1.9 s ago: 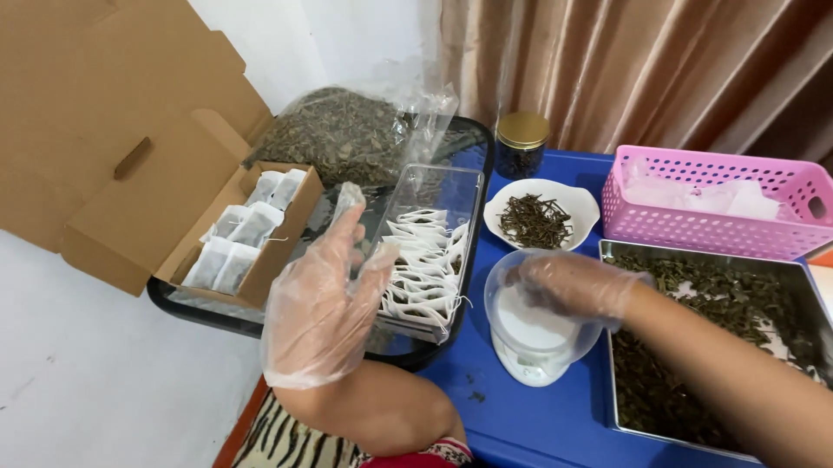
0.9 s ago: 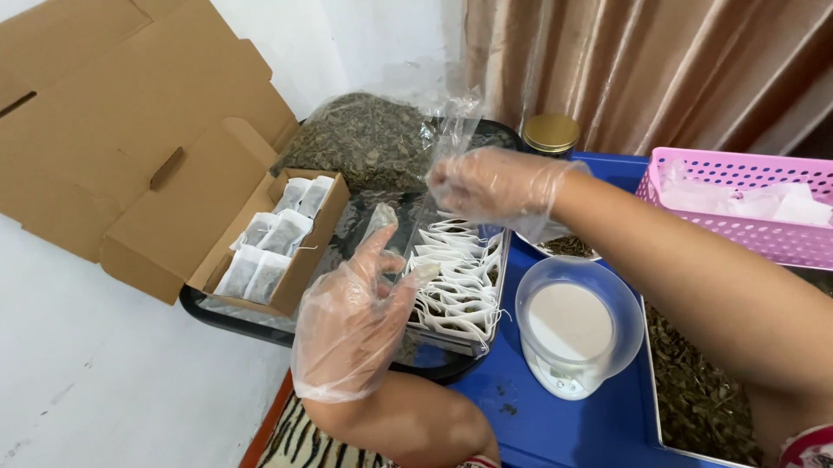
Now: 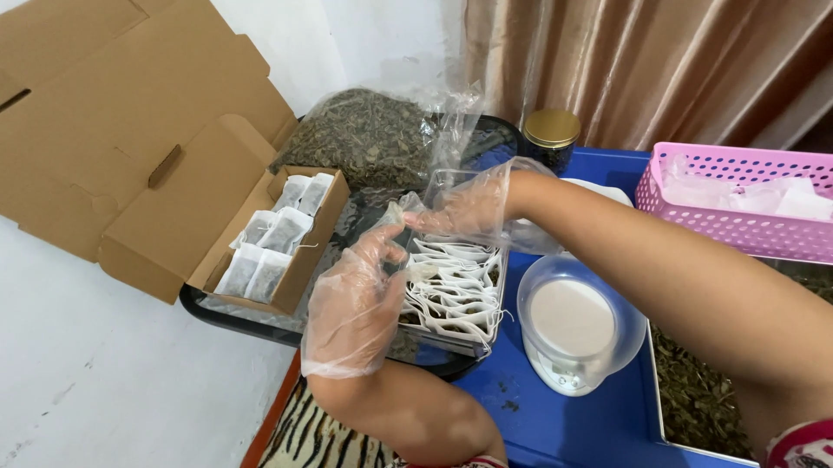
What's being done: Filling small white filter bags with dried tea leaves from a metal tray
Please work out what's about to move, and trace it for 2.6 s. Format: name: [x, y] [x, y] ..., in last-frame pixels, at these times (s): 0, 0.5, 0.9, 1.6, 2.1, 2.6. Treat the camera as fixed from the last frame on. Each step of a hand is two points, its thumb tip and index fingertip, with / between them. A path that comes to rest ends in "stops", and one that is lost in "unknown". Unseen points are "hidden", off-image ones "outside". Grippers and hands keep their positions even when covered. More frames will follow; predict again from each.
filled white filter bag: [452, 238] [451, 227] [450, 228] [456, 215] stops
left hand: [396, 276]/[401, 230] [399, 273]/[397, 228] [398, 272]/[395, 228] [399, 274]/[395, 227] [429, 273]/[375, 221] [635, 438]/[661, 363]
right hand: [427, 238]/[395, 206] [421, 210]/[440, 217] [473, 219]/[402, 198] [419, 182]/[443, 181] [522, 124]/[514, 120] outside/[807, 235]

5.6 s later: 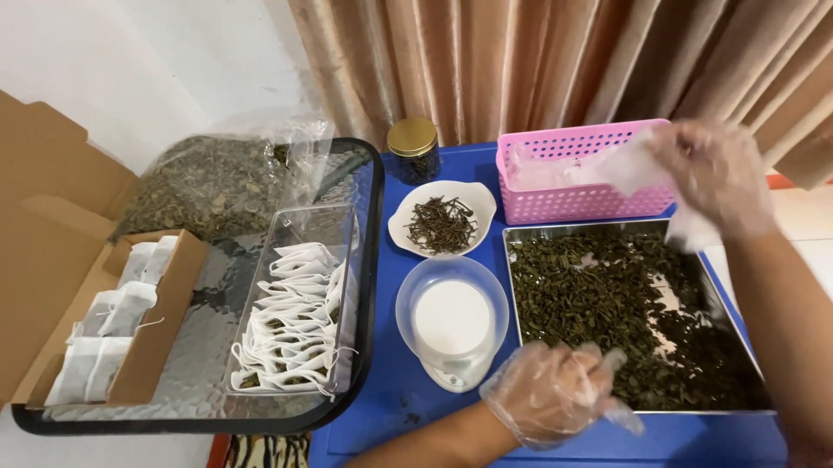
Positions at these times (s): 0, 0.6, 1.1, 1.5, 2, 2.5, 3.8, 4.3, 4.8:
white drawstring filter bag: [627, 166] [546, 265] [542, 292] [535, 286] [537, 287] [535, 286] [539, 293] stops
left hand: [656, 413]/[621, 346] [561, 311]/[550, 284] [545, 306]/[536, 292] [537, 298]/[526, 291] [540, 298]/[525, 292] [555, 307]/[537, 301] [547, 313]/[545, 306] [547, 318]/[553, 312] [541, 322]/[549, 317]
right hand: [649, 135]/[661, 150] [560, 284]/[560, 281] [565, 301]/[553, 292] [540, 310]/[540, 300] [536, 313]/[537, 297] [542, 313]/[540, 305] [548, 311]/[551, 308] [558, 322]/[552, 303] [542, 317]/[548, 299]

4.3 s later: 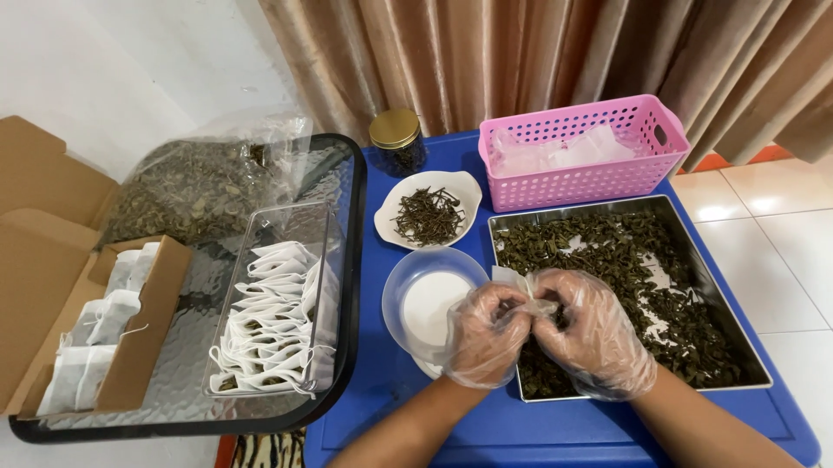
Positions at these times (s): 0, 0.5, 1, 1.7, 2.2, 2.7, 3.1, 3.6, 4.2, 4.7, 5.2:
white drawstring filter bag: [513, 282] [519, 280] [522, 289] [528, 292] [543, 304] [559, 318] [567, 353] [581, 373] stops
left hand: [524, 308]/[529, 302] [518, 313]/[525, 307] [528, 311]/[531, 309] [552, 336]/[547, 311] [555, 314]/[558, 302] [546, 323]/[550, 320] [561, 350]/[573, 340] [561, 390]/[570, 371] [556, 383]/[565, 368] stops
right hand: [535, 312]/[529, 293] [521, 307]/[526, 288] [525, 304]/[534, 306] [516, 311]/[522, 286] [532, 305]/[522, 296] [529, 327]/[519, 314] [585, 310]/[565, 292] [557, 310]/[530, 287] [533, 283]/[525, 270] [549, 270]/[528, 256] [596, 289]/[525, 261]

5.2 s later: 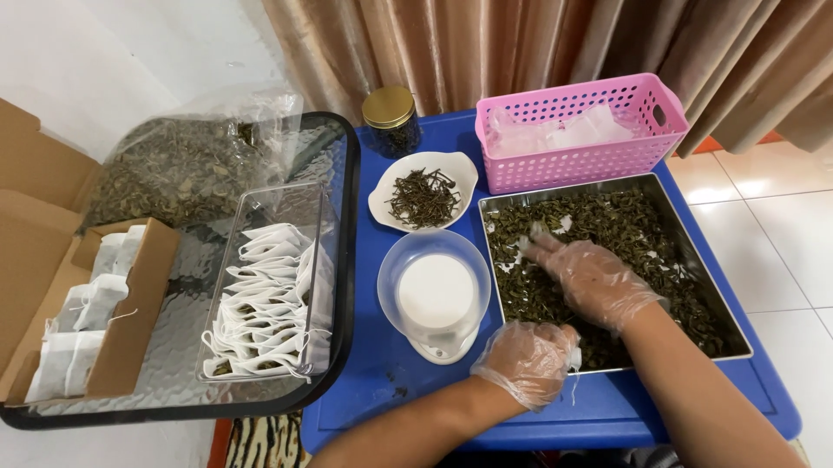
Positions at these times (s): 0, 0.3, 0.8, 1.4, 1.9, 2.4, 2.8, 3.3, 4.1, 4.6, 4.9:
white drawstring filter bag: [573, 356] [573, 357] [558, 331] [566, 267] [557, 271] [556, 275] [559, 273] [560, 274] [563, 275] [557, 276] [555, 270]
pinch of dried tea leaves: hidden [548, 261] [586, 237] [598, 235] [595, 250] [582, 259] [575, 264] [575, 264] [575, 265] hidden hidden
left hand: [549, 366]/[560, 355] [546, 370]/[561, 355] [560, 330]/[563, 318] [578, 277]/[568, 263] [562, 286]/[559, 257] [562, 283]/[558, 264] [563, 291]/[560, 258] [563, 290]/[559, 254] [582, 280]/[561, 263] [587, 278]/[570, 260] [570, 279]/[555, 258]
right hand: [593, 274]/[521, 246] [569, 276]/[536, 273] [582, 243]/[561, 233] [588, 242]/[571, 217] [601, 252]/[582, 241] [583, 259]/[566, 254] [581, 261]/[565, 252] [587, 261]/[573, 259] [577, 264]/[576, 256] [571, 271]/[572, 263] [587, 249]/[577, 251]

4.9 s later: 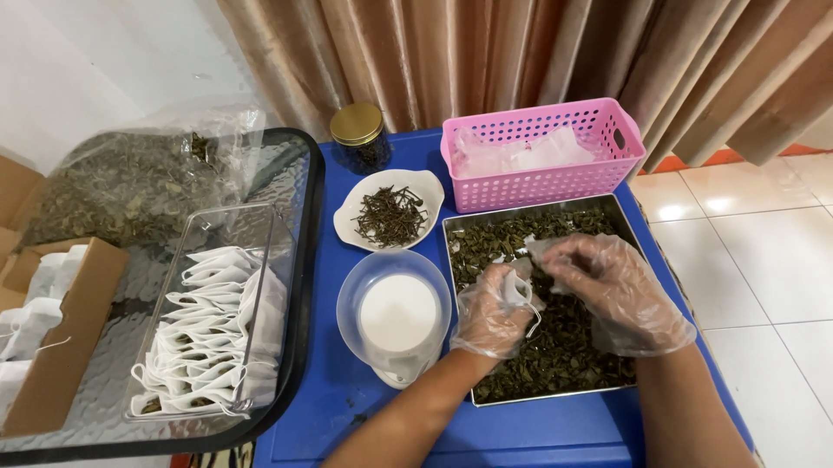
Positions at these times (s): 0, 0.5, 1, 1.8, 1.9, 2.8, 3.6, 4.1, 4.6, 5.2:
pinch of dried tea leaves: hidden hidden hidden hidden hidden hidden [548, 290] [559, 258] [545, 273] [537, 275]
left hand: [531, 299]/[517, 278] [530, 298]/[516, 271] [525, 285]/[516, 274] [535, 292]/[523, 277] [539, 294]/[526, 273] [532, 289]/[516, 264] [514, 279]/[510, 273] [515, 289]/[512, 272] [517, 297]/[522, 275] [521, 304]/[525, 295]
right hand: [540, 273]/[532, 275] [550, 269]/[534, 261] [507, 295]/[507, 301] [516, 289]/[526, 286] [518, 287]/[526, 288] [527, 290]/[537, 289] [548, 299]/[556, 290] [565, 257]/[551, 249] [553, 269]/[533, 264] [544, 273]/[530, 262]

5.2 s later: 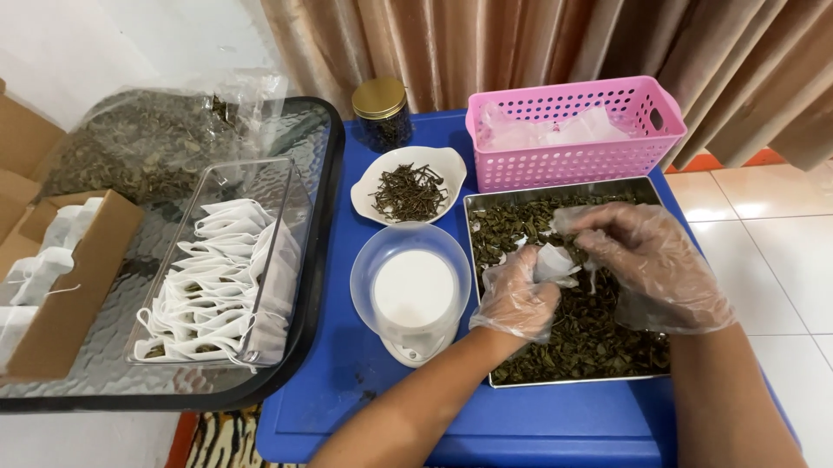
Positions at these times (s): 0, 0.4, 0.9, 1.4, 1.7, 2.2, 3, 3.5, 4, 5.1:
white drawstring filter bag: [553, 264] [555, 264] [552, 263] [552, 262] [552, 261] [551, 261] [548, 259] [547, 255] [549, 244] [556, 261]
left hand: [545, 283]/[550, 274] [544, 285]/[544, 279] [544, 284]/[546, 279] [544, 282]/[546, 276] [543, 282]/[545, 277] [543, 282]/[545, 276] [544, 279]/[548, 261] [547, 273]/[543, 254] [551, 274]/[537, 240] [549, 260]/[550, 252]
right hand: [578, 242]/[561, 231] [579, 242]/[583, 237] [573, 249]/[570, 245] [580, 249]/[567, 242] [584, 248]/[567, 241] [580, 249]/[562, 237] [575, 249]/[558, 244] [571, 246]/[553, 238] [571, 240]/[564, 242] [556, 257]/[556, 252]

